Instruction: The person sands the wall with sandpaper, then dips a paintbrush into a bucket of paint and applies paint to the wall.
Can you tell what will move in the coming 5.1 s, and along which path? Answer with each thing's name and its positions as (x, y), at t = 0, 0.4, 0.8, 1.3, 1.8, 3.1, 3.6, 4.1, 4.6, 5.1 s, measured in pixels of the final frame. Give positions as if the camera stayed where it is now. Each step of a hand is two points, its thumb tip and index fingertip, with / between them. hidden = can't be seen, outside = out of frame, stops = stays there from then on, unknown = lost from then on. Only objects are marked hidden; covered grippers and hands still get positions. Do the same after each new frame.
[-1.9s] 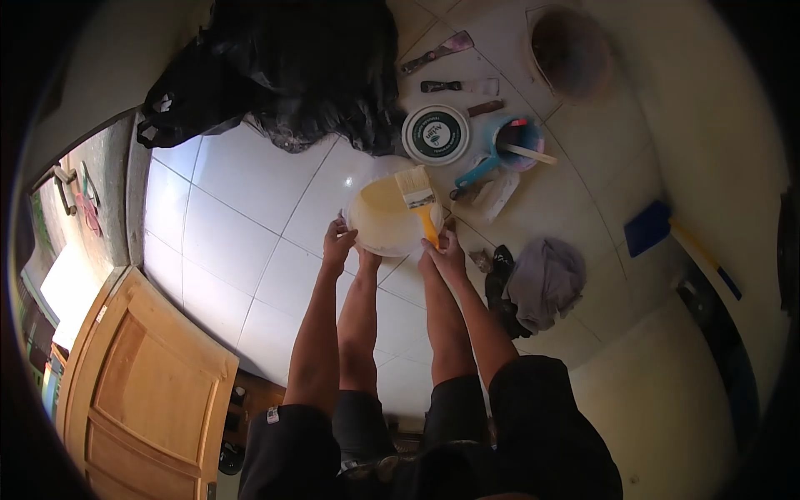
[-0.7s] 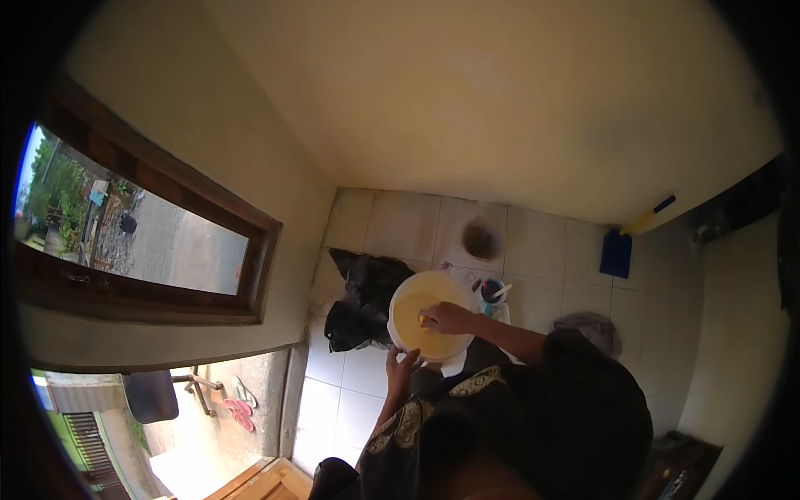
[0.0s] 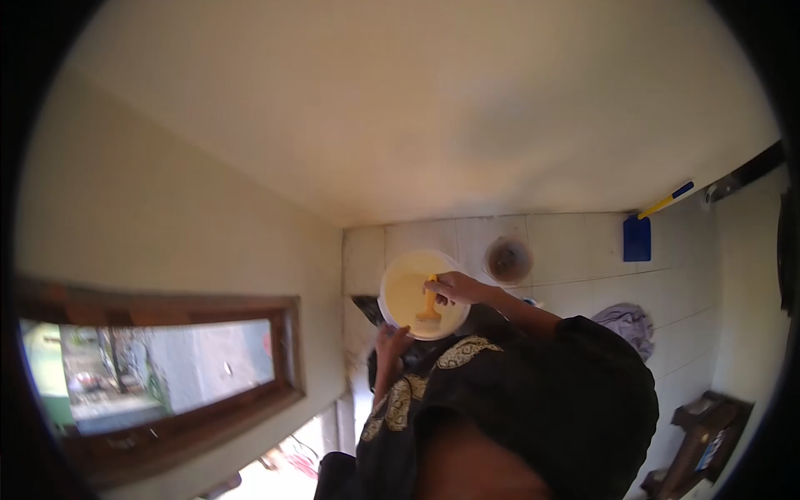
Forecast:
white bucket of yellow paint: (424, 294) (430, 223) (441, 204) (424, 223) (420, 224) (399, 210) (396, 214) (398, 219) (389, 217) (400, 223)
yellow-handled paintbrush: (430, 306) (445, 218) (468, 199) (441, 259) (413, 247) stops
left hand: (408, 329)/(402, 321) (403, 250)/(402, 242) (403, 211)/(404, 206) (387, 214)/(388, 208) (383, 215)/(386, 209) (368, 207)/(373, 204) stops
right hand: (427, 279)/(428, 287) (444, 200)/(448, 198) (465, 183)/(470, 188) (458, 258)/(459, 261) (486, 102)/(514, 114) (491, 79)/(522, 98) (487, 86)/(513, 109) (464, 122)/(473, 142) (497, 134)/(498, 153) (436, 321)/(426, 330)

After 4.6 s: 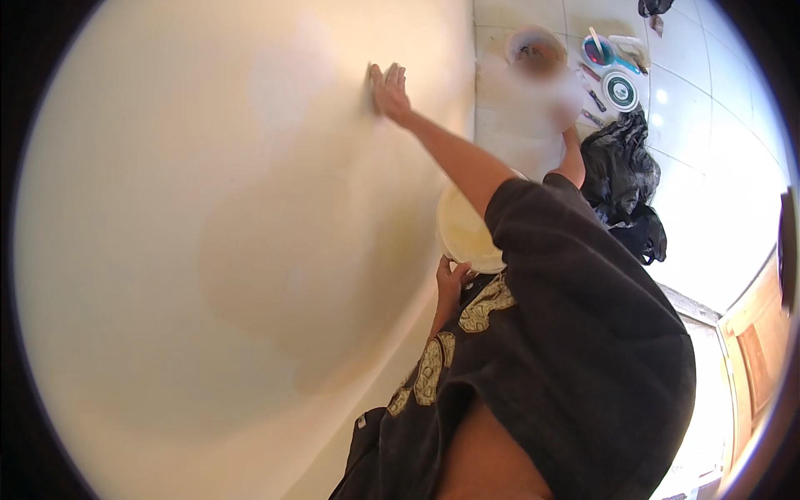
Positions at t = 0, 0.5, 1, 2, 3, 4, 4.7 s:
white bucket of yellow paint: (480, 225) (493, 217) (491, 216) (506, 213) (613, 268) (755, 232) (746, 212)
tied black plastic bag: (622, 194) (622, 194) (622, 194) (619, 205) (694, 297) (661, 291) (655, 278)
left hand: (466, 262)/(459, 251) (468, 260)/(460, 249) (465, 261)/(459, 244) (465, 261)/(458, 242) (548, 311)/(543, 280) (754, 261)/(746, 232) (733, 244)/(721, 214)
right hand: (369, 67)/(399, 64) (614, 189)/(618, 202) (621, 256)/(622, 257) (629, 230)/(624, 237) (717, 363)/(713, 364) (669, 332)/(662, 332) (652, 301)/(644, 310)

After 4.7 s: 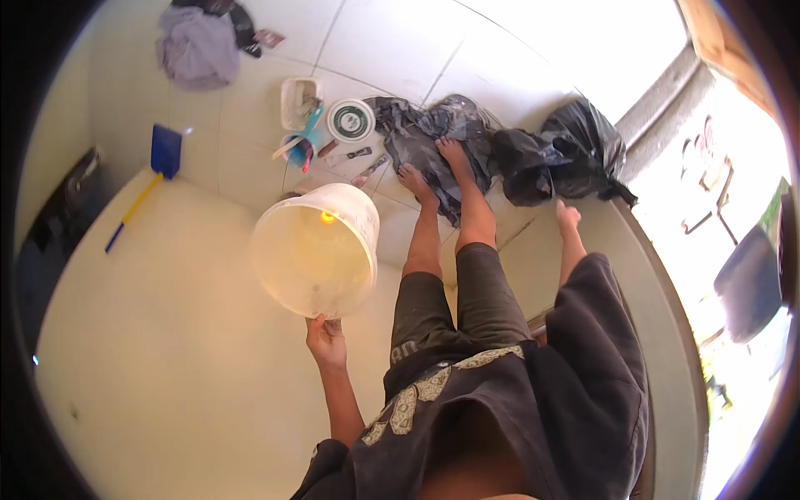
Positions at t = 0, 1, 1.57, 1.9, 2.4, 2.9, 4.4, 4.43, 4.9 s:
white bucket of yellow paint: (316, 251) (336, 306) (359, 240) (357, 220) stops
piece of sandpaper: (269, 39) (269, 39) (269, 39) (280, 34) (278, 48) (220, 178) (276, 350) (269, 357) (237, 376)
left hand: (320, 318)/(314, 296) (360, 330)/(360, 325) (368, 263)/(370, 258) (361, 245)/(361, 239) (348, 238)/(355, 231) (304, 220)/(308, 211) (334, 414)/(333, 421) stops
right hand: (557, 200)/(565, 209) (377, 155)/(389, 149) (296, 10)/outside (296, 9)/outside (286, 28)/(289, 26) (217, 159)/(216, 160) (295, 357)/(290, 366) (292, 361)/(287, 370) (264, 386)/(257, 391)

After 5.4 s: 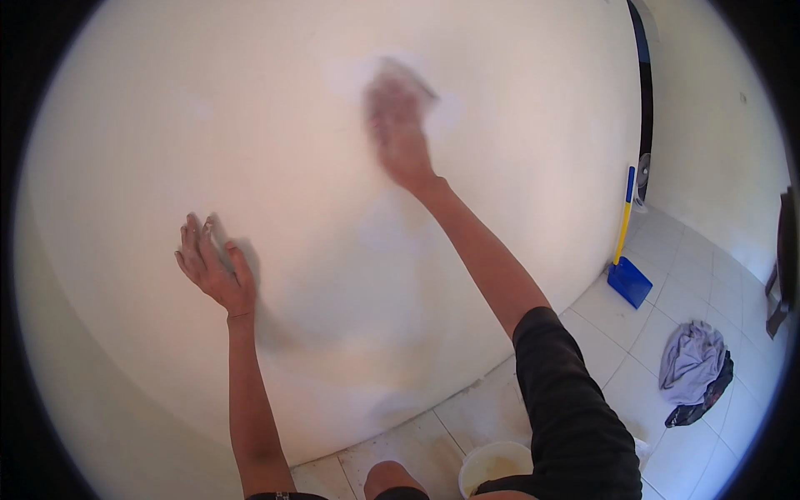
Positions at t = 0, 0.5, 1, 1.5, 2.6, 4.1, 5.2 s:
yellow-handled paintbrush: (521, 486) (521, 486) (521, 486) (521, 486) (521, 486) (505, 488) (502, 475)
piece of sandpaper: (405, 87) (416, 72) (399, 98) (598, 338) hidden hidden hidden
left hand: (228, 241)/(211, 220) (226, 245)/(206, 222) (237, 244)/(213, 217) (229, 340)/(210, 321) (456, 466)/(450, 471) (466, 456)/(466, 457) (457, 453)/(456, 452)
right hand: (372, 120)/(372, 94) (369, 90)/(376, 64) (377, 128)/(371, 100) (601, 328)/(601, 324) outside (512, 480)/(513, 477) (513, 475)/(503, 471)

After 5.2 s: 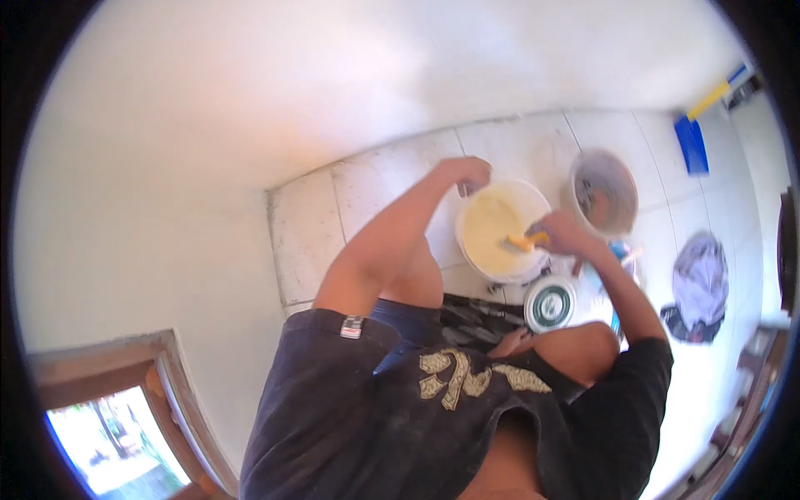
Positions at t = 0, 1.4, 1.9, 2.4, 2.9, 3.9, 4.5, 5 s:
yellow-handled paintbrush: (525, 241) (557, 202) (561, 147) (563, 101) (551, 28) (557, 19) (577, 21) (566, 20)
left hand: (480, 188)/(477, 188) (560, 170)/(554, 164) (541, 129)/(535, 126) (555, 164)/(548, 160) stops
right hand: (538, 247)/(528, 235) (541, 216)/(542, 209) (568, 156)/(561, 157) (573, 115)/(566, 99) (557, 40)/(549, 28) (564, 29)/(556, 16) (584, 41)/(575, 29) (572, 39)/(562, 27)

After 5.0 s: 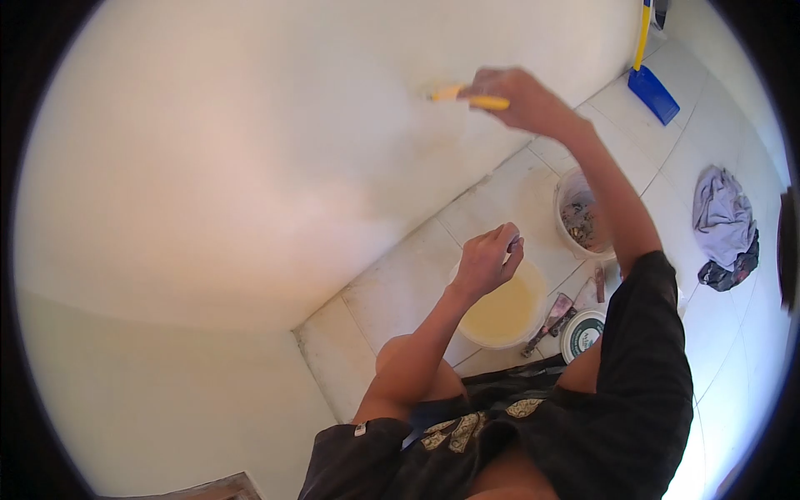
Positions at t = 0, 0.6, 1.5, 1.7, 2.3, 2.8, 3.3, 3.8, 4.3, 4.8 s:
yellow-handled paintbrush: (462, 95) (447, 155) (476, 106) (458, 167) (436, 151) (468, 173) (498, 143) (508, 110) (495, 96) (494, 110)
right hand: (478, 110)/(463, 103) (459, 163)/(449, 156) (493, 120)/(482, 110) (468, 173)/(458, 166) (448, 155)/(438, 151) (477, 176)/(470, 174) (508, 149)/(501, 144) (522, 123)/(512, 116) (513, 106)/(503, 103) (507, 112)/(497, 111)

